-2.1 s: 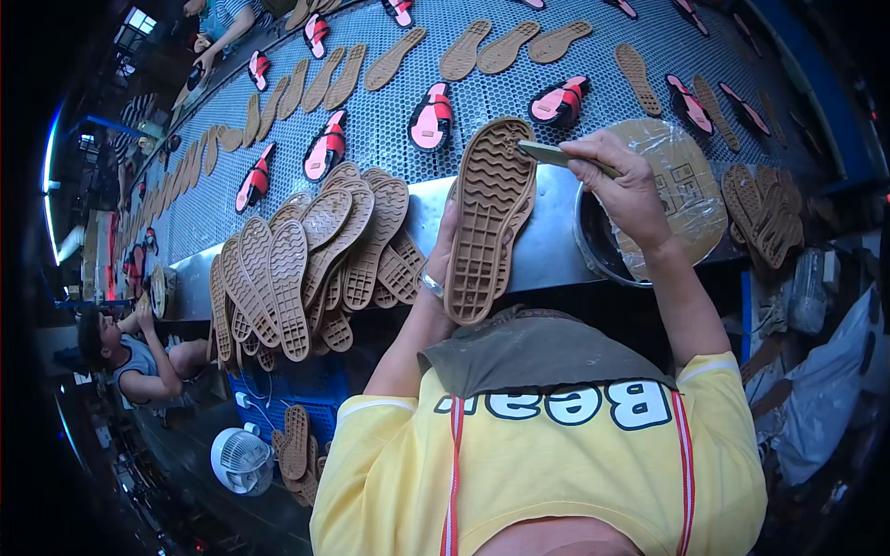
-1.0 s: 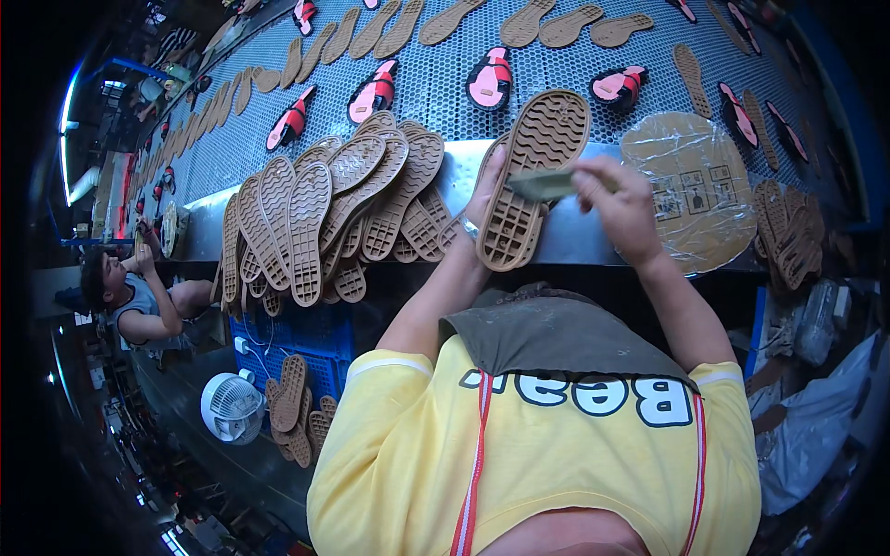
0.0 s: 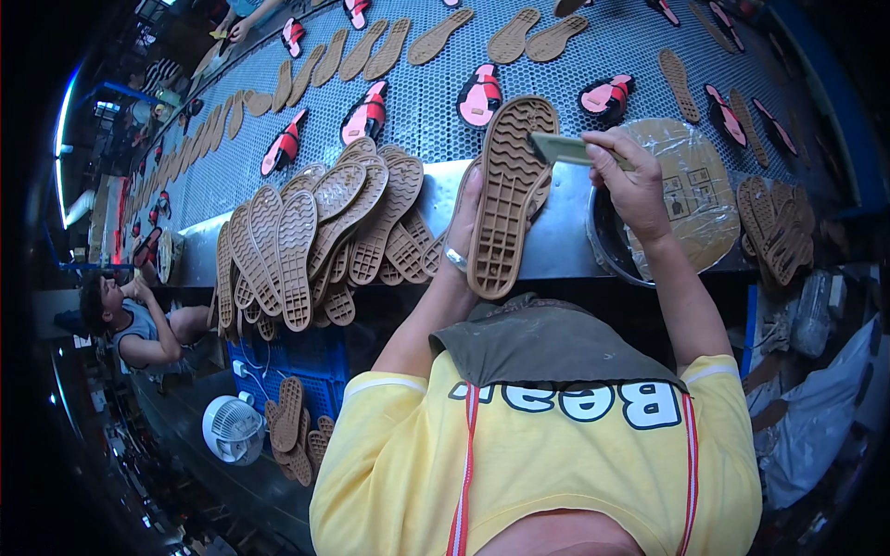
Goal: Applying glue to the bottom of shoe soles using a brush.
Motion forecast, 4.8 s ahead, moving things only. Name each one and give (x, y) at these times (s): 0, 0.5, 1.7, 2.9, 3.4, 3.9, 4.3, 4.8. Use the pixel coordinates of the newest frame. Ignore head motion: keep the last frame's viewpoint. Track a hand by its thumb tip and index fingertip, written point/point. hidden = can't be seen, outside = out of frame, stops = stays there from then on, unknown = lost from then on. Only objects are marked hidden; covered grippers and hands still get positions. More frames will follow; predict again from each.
pale green glue brush: (567, 149) (611, 130) (532, 231) (653, 277) (605, 247) (601, 228) (598, 228) (591, 235)
tan rubber shoe sole: (509, 195) (497, 200) (531, 194) (565, 76) stops
tan rubber shoe sole: (362, 50) (362, 50) (362, 50) (362, 50) (416, 22) (437, 181) (500, 229) (549, 248)
left hand: (470, 168)/(517, 165) (447, 177)/(504, 182) (495, 157)/(540, 165) (387, 82)/(376, 80) (355, 16)/(348, 13) (421, 161)/(420, 144) (490, 215)/(488, 206) (562, 243)/(550, 223)
right hand: (587, 162)/(577, 147) (634, 135)/(626, 124) (563, 229)/(550, 219) (661, 283)/(663, 272) (614, 267)/(616, 252) (607, 242)/(607, 231) (599, 235)/(601, 226) (599, 239)/(600, 231)

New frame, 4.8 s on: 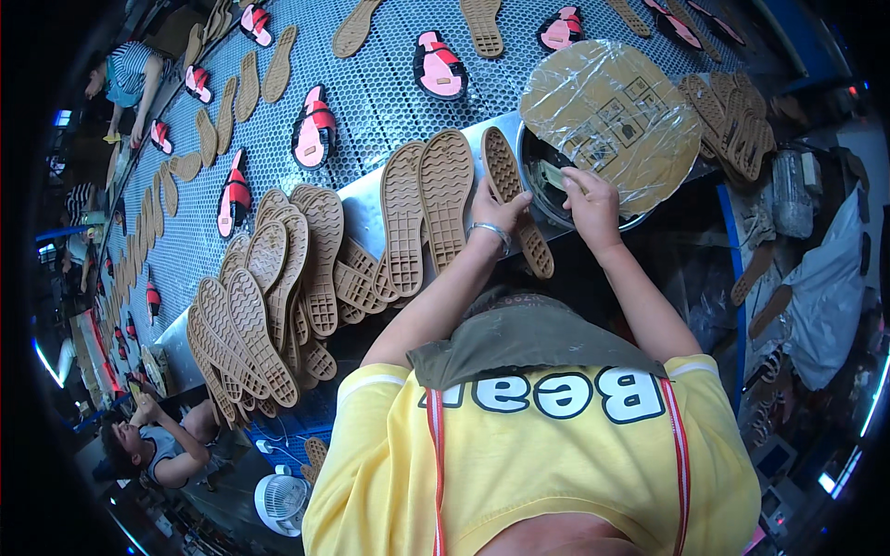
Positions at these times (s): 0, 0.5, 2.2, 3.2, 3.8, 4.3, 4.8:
pale green glue brush: (556, 178) (558, 176) (470, 130) (426, 173) (409, 222) (400, 265) (394, 287)
tan rubber shoe sole: (516, 202) (515, 199) (418, 220) (409, 211) (387, 185) (396, 175) (409, 187)
left hand: (528, 193)/(510, 175) (528, 195)/(507, 173) (393, 216)/(418, 168) (369, 175)/(416, 164) (363, 138)/(410, 122) (382, 121)/(423, 112) (392, 123)/(445, 135)
right hand: (567, 181)/(565, 171) (577, 172)/(570, 165) (499, 124)/(488, 113) (457, 169)/(440, 160) (435, 223)/(421, 210) (430, 270)/(414, 256) (441, 291)/(417, 290)

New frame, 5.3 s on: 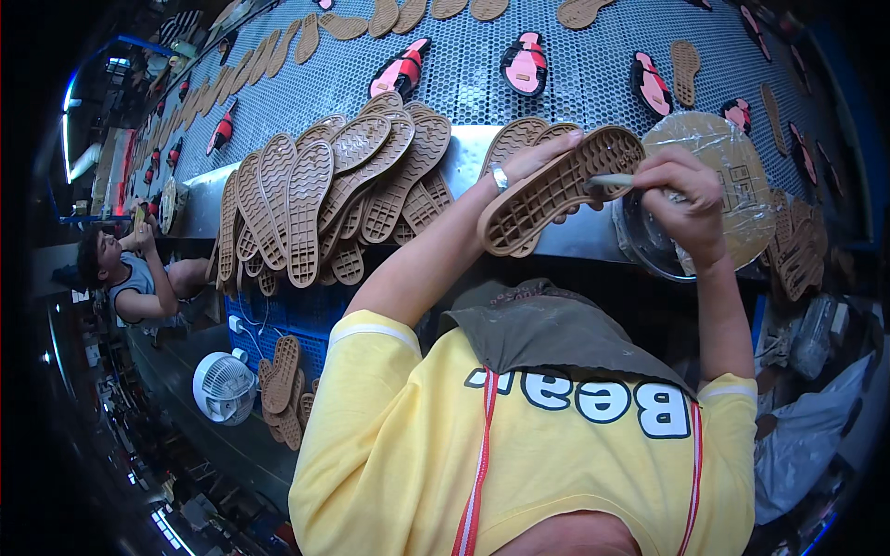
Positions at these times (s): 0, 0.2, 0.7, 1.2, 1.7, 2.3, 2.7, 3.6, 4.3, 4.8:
pale green glue brush: (619, 181) (651, 164) (606, 153) (634, 135) (607, 134) (587, 218) (639, 101) (637, 123) (630, 125) (587, 151)
tan rubber shoe sole: (558, 188) (545, 188) (533, 204) (525, 191) (554, 159) (550, 138) (564, 173) (548, 176) (552, 174) (552, 160)
left hand: (576, 128)/(605, 167) (553, 129)/(589, 160) (522, 142)/(578, 173) (494, 140)/(559, 151) (524, 112)/(566, 123) (523, 88)/(576, 109) (542, 115)/(594, 135) (529, 123)/(573, 132) (536, 123)/(579, 138) (526, 108)/(572, 119)
right hand: (651, 192)/(642, 184) (682, 185)/(676, 168) (642, 168)/(636, 150) (657, 141)/(657, 134) (623, 138)/(623, 140) (617, 220)/(607, 206) (653, 118)/(648, 99) (650, 126)/(646, 117) (641, 137)/(640, 125) (605, 175)/(603, 158)

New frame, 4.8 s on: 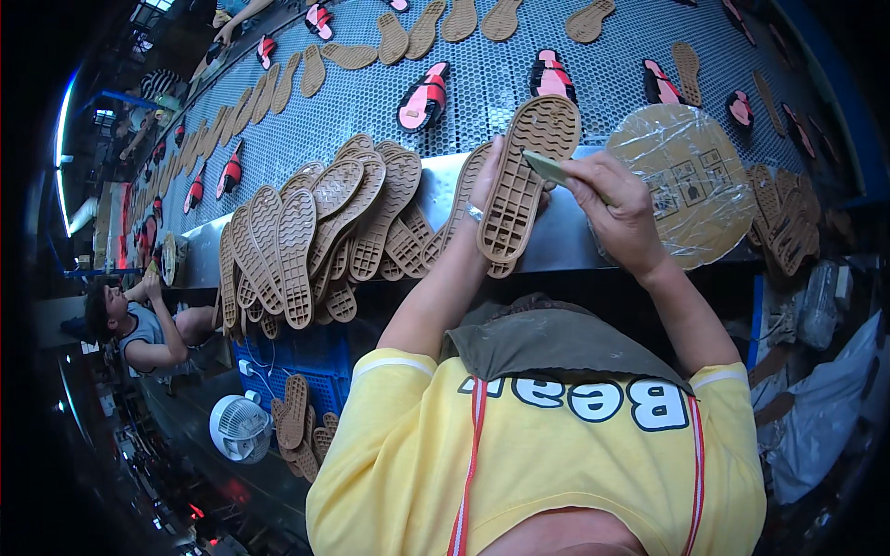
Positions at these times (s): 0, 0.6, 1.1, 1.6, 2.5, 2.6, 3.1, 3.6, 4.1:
pale green glue brush: (551, 170) (585, 170) (708, 197) (672, 274) (610, 217) (605, 222) (608, 226) (604, 212) (592, 170)
tan rubber shoe sole: (526, 178) (539, 170) (633, 67) stops
tan rubber shoe sole: (460, 17) (460, 17) (460, 17) (460, 17) (467, 148) (474, 147) (544, 208) (541, 205) (503, 204)
left hand: (491, 132)/(539, 135) (511, 127)/(555, 133) (565, 24)/(572, 44) (476, 51)/(467, 56) (460, 97)/(461, 80) (487, 152)/(483, 138) (564, 221)/(556, 202) (550, 220)/(548, 197) (471, 179)/(515, 183)
right hand: (572, 189)/(567, 173) (604, 175)/(600, 167) (724, 209)/(721, 198) (690, 286)/(692, 279) (615, 239)/(616, 223) (614, 238)/(615, 224) (620, 236)/(618, 223) (627, 217)/(619, 208) (623, 180)/(613, 165)

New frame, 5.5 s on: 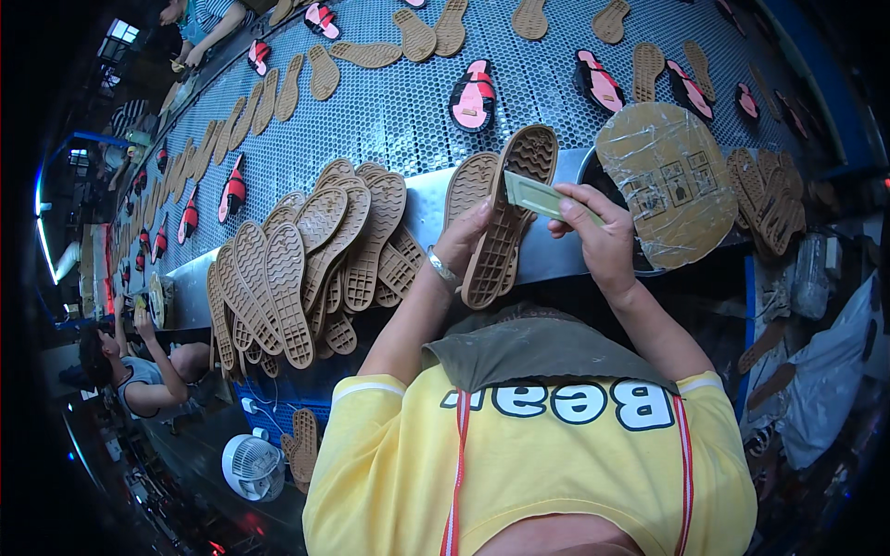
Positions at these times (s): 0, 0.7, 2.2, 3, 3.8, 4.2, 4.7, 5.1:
pale green glue brush: (540, 199) (512, 241) (623, 168) (561, 174) (509, 271) (527, 141) (669, 158) (660, 262)
tan rubber shoe sole: (508, 215) (506, 183) (493, 233) (473, 253) (460, 190) (495, 205) (576, 54) (584, 52)
left hand: (488, 201)/(521, 199) (492, 149)/(527, 154) (471, 190)/(516, 195) (441, 228)/(491, 218) (442, 159)/(478, 147) (471, 174)/(510, 169) (532, 38)/(540, 41) (475, 57)/(465, 42)
right hand: (566, 201)/(554, 188) (533, 251)/(523, 235) (651, 182)/(643, 165) (579, 172)/(577, 165) (540, 272)/(530, 260) (570, 168)/(558, 153) (688, 179)/(688, 164) (675, 269)/(674, 258)

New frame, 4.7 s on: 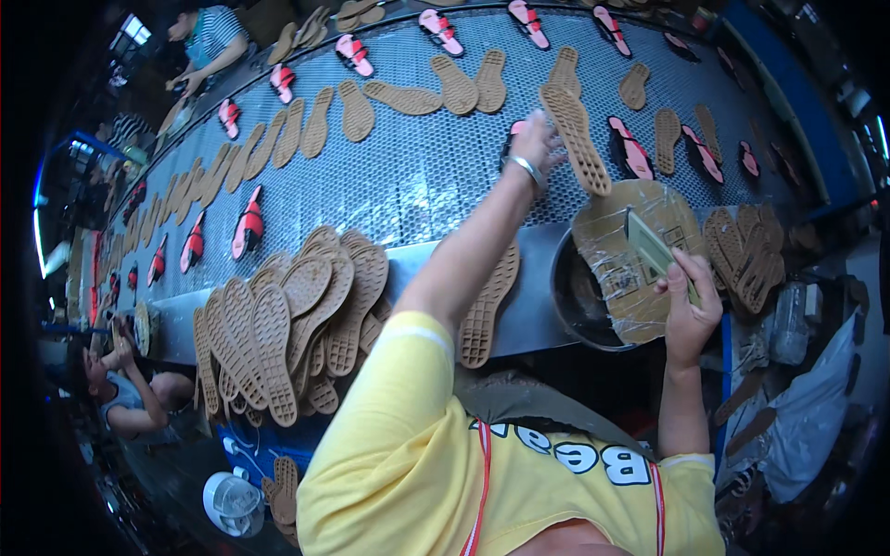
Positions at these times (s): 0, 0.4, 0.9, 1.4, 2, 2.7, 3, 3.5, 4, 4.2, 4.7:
pale green glue brush: (654, 250) (638, 338) (594, 316) (580, 312) (576, 306) (564, 296) (541, 264) (519, 256) (486, 274) (464, 292) (433, 339)
tan rubber shoe sole: (455, 85) (455, 85) (433, 108) (370, 174) (440, 282) (487, 314) (457, 327) (434, 332) (419, 347) (412, 352) (407, 336)
left hand: (530, 113)/(537, 115) (471, 122)/(462, 104) (415, 129)/(396, 117) (348, 143)/(343, 127) (426, 263)/(442, 253) (473, 292)/(493, 286) (428, 305)/(471, 297) (416, 318)/(446, 297) (417, 319)/(450, 293) (410, 315)/(449, 300) (391, 290)/(435, 291)
right hand: (670, 270)/(671, 255) (652, 345)/(652, 334) (605, 339)/(607, 324) (592, 323)/(594, 311) (587, 312)/(585, 302) (594, 296)/(583, 286) (573, 268)/(565, 251) (542, 261)/(536, 244) (512, 284)/(504, 266) (493, 302)/(483, 285) (455, 347)/(447, 333)

